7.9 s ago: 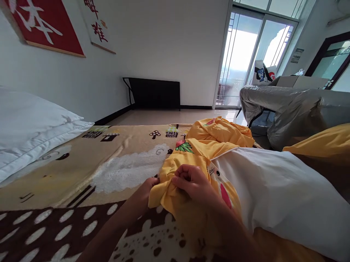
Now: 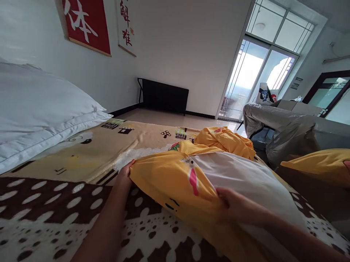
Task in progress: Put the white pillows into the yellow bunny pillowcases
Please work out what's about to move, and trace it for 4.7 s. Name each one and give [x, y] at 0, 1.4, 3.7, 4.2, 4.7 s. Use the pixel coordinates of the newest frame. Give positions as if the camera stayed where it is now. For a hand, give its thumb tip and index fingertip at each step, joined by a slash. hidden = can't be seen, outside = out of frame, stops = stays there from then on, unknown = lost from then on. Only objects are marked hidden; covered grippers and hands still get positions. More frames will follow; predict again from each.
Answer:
yellow bunny pillowcase: [178, 188] [184, 181] [187, 188] [185, 190] [186, 185]
white pillow: [252, 195] [255, 198] [262, 200] [258, 202] [258, 194]
left hand: [138, 162]/[141, 161] [153, 166]/[152, 171] [221, 221]/[226, 231] [207, 197]/[205, 178] [212, 210]/[213, 185]
right hand: [216, 221]/[210, 206] [214, 182]/[211, 178] [218, 173]/[220, 179] [216, 169]/[215, 170] [213, 160]/[216, 159]

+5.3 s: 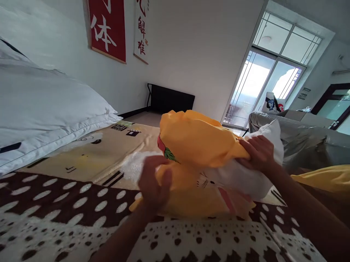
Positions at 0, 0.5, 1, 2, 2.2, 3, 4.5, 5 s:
yellow bunny pillowcase: [197, 164] [208, 170] [203, 170] [203, 165] [208, 163] stops
white pillow: [252, 167] [279, 166] [266, 179] [258, 169] stops
left hand: [168, 169]/[169, 163] [170, 155]/[166, 137] [184, 177]/[180, 170] unknown
right hand: [234, 156]/[237, 144] [269, 193]/[264, 188] [249, 164]/[245, 157] [192, 187]/[199, 192] [191, 189]/[191, 190] [196, 192]/[195, 197] [199, 183]/[203, 194] [204, 174]/[204, 190]

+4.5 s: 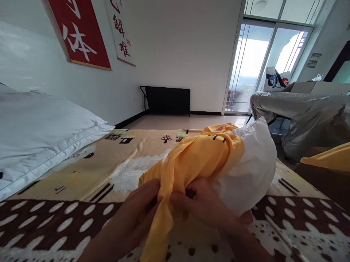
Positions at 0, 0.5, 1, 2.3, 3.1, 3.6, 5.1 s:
yellow bunny pillowcase: [186, 169] [185, 169] [183, 173] [193, 174] [189, 182] [187, 169] [187, 165]
white pillow: [249, 169] [246, 170] [247, 170] [259, 166] [257, 167] [248, 167] [245, 165]
left hand: [164, 204]/[163, 208] [159, 201]/[153, 213] unknown
right hand: [169, 199]/[178, 210] [171, 189]/[178, 205] [168, 197]/[179, 211] [198, 200]/[183, 191] [201, 185]/[190, 183] [178, 201]/[169, 196] [187, 196]/[180, 203]

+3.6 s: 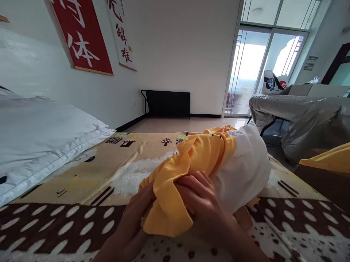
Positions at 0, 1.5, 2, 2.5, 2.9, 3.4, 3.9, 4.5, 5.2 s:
left hand: [157, 212]/[161, 190] [161, 207]/[165, 221] [160, 208]/[167, 218] [159, 211]/[170, 214] [156, 212]/[161, 217] [150, 212]/[151, 225] [153, 204]/[157, 206] [152, 206]/[161, 208] [155, 210]/[156, 226]
right hand: [176, 201]/[168, 196] [186, 197]/[179, 204] [186, 196]/[176, 198] [196, 196]/[196, 207] [194, 190]/[192, 198] [194, 194]/[192, 182] [194, 187]/[190, 188] [186, 195]/[182, 199] [186, 190]/[183, 193]

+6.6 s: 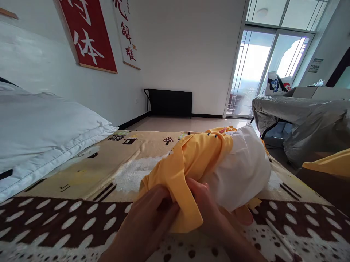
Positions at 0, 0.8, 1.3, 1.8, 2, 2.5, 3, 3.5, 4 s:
left hand: [175, 203]/[175, 203] [170, 201]/[162, 212] [164, 197]/[162, 196] [169, 199]/[166, 200] [167, 200]/[165, 205] [168, 197]/[166, 200] [169, 197]/[164, 201] [168, 197]/[164, 201] [169, 196]/[164, 204]
right hand: [174, 206]/[178, 204] [177, 206]/[183, 206] [176, 201]/[185, 204] [180, 202]/[187, 204] [179, 204]/[182, 208] stops

